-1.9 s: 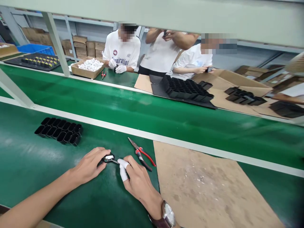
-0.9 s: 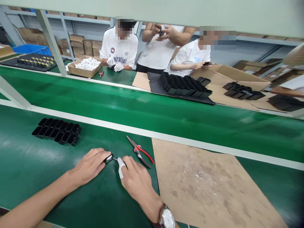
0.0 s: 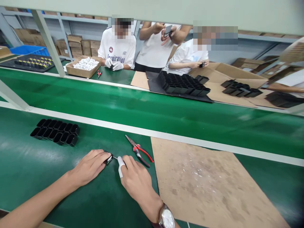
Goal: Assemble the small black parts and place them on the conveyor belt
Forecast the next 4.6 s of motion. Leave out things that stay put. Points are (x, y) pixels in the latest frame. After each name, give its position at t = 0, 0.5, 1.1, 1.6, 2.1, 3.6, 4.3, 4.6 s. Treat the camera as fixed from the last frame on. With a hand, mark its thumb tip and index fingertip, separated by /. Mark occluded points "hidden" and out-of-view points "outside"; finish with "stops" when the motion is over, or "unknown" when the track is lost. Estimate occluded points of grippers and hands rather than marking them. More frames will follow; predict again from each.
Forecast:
black housing with white insert: (108, 160) (106, 159) (104, 161) (102, 163) (102, 164) (105, 163) (103, 152) (105, 151)
metal tweezers: (116, 158) (114, 161) (127, 159) (127, 159) (127, 159) (114, 154) (123, 148) (119, 147)
left hand: (103, 161)/(110, 155) (104, 161)/(108, 151) (106, 164)/(108, 154) (106, 166)/(108, 154) (106, 166)/(109, 155) (106, 167)/(109, 154) (103, 154)/(100, 150) (105, 155)/(102, 144)
right hand: (127, 167)/(122, 171) (123, 166)/(119, 169) (117, 163)/(113, 154) (115, 168)/(107, 161) (113, 168)/(107, 158) (117, 165)/(114, 154) (132, 156)/(125, 155) (131, 156)/(124, 155)

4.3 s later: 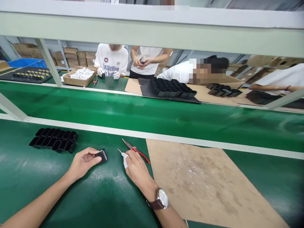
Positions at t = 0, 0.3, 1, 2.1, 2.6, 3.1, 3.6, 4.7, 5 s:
black housing with white insert: (101, 156) (105, 157) (108, 166) (105, 161) (103, 161) (97, 124) (93, 116) (114, 120) (114, 120)
metal tweezers: (121, 153) (117, 152) (108, 161) (118, 153) (122, 156) (122, 156) (122, 156) (114, 155) (109, 161)
left hand: (101, 157)/(99, 154) (103, 159)/(100, 148) (103, 165)/(107, 155) (104, 166)/(106, 159) (103, 166)/(106, 165) (95, 126)/(99, 118) (91, 112)/(88, 106) (97, 152)/(99, 147) (104, 162)/(106, 157)
right hand: (129, 159)/(123, 158) (128, 159)/(121, 158) (121, 169)/(117, 173) (122, 161)/(116, 154) (117, 166)/(109, 159) (112, 178)/(107, 178) (110, 178)/(108, 177) (122, 159)/(121, 161) (116, 167)/(113, 163)

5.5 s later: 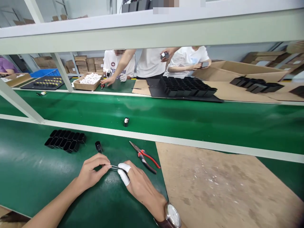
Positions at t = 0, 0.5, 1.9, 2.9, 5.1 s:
metal tweezers: (116, 168) (117, 165) (117, 167) (131, 155) (136, 156)
left hand: (109, 165)/(111, 165) (107, 162)/(107, 163) (102, 158)/(106, 159) (107, 170)/(111, 171) (103, 150)/(103, 143)
right hand: (121, 170)/(119, 166) (124, 168)/(121, 163) (123, 170)/(120, 164) (136, 158)/(133, 156) (122, 171)/(115, 169)

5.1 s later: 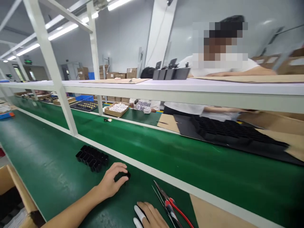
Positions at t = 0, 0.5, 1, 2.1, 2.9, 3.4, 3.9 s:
left hand: (127, 179)/(127, 171) (132, 192)/(126, 195) (132, 221)/outside (135, 210)/(136, 213) (126, 191)/(125, 195) (128, 196)/(128, 199) (122, 197)/(129, 202)

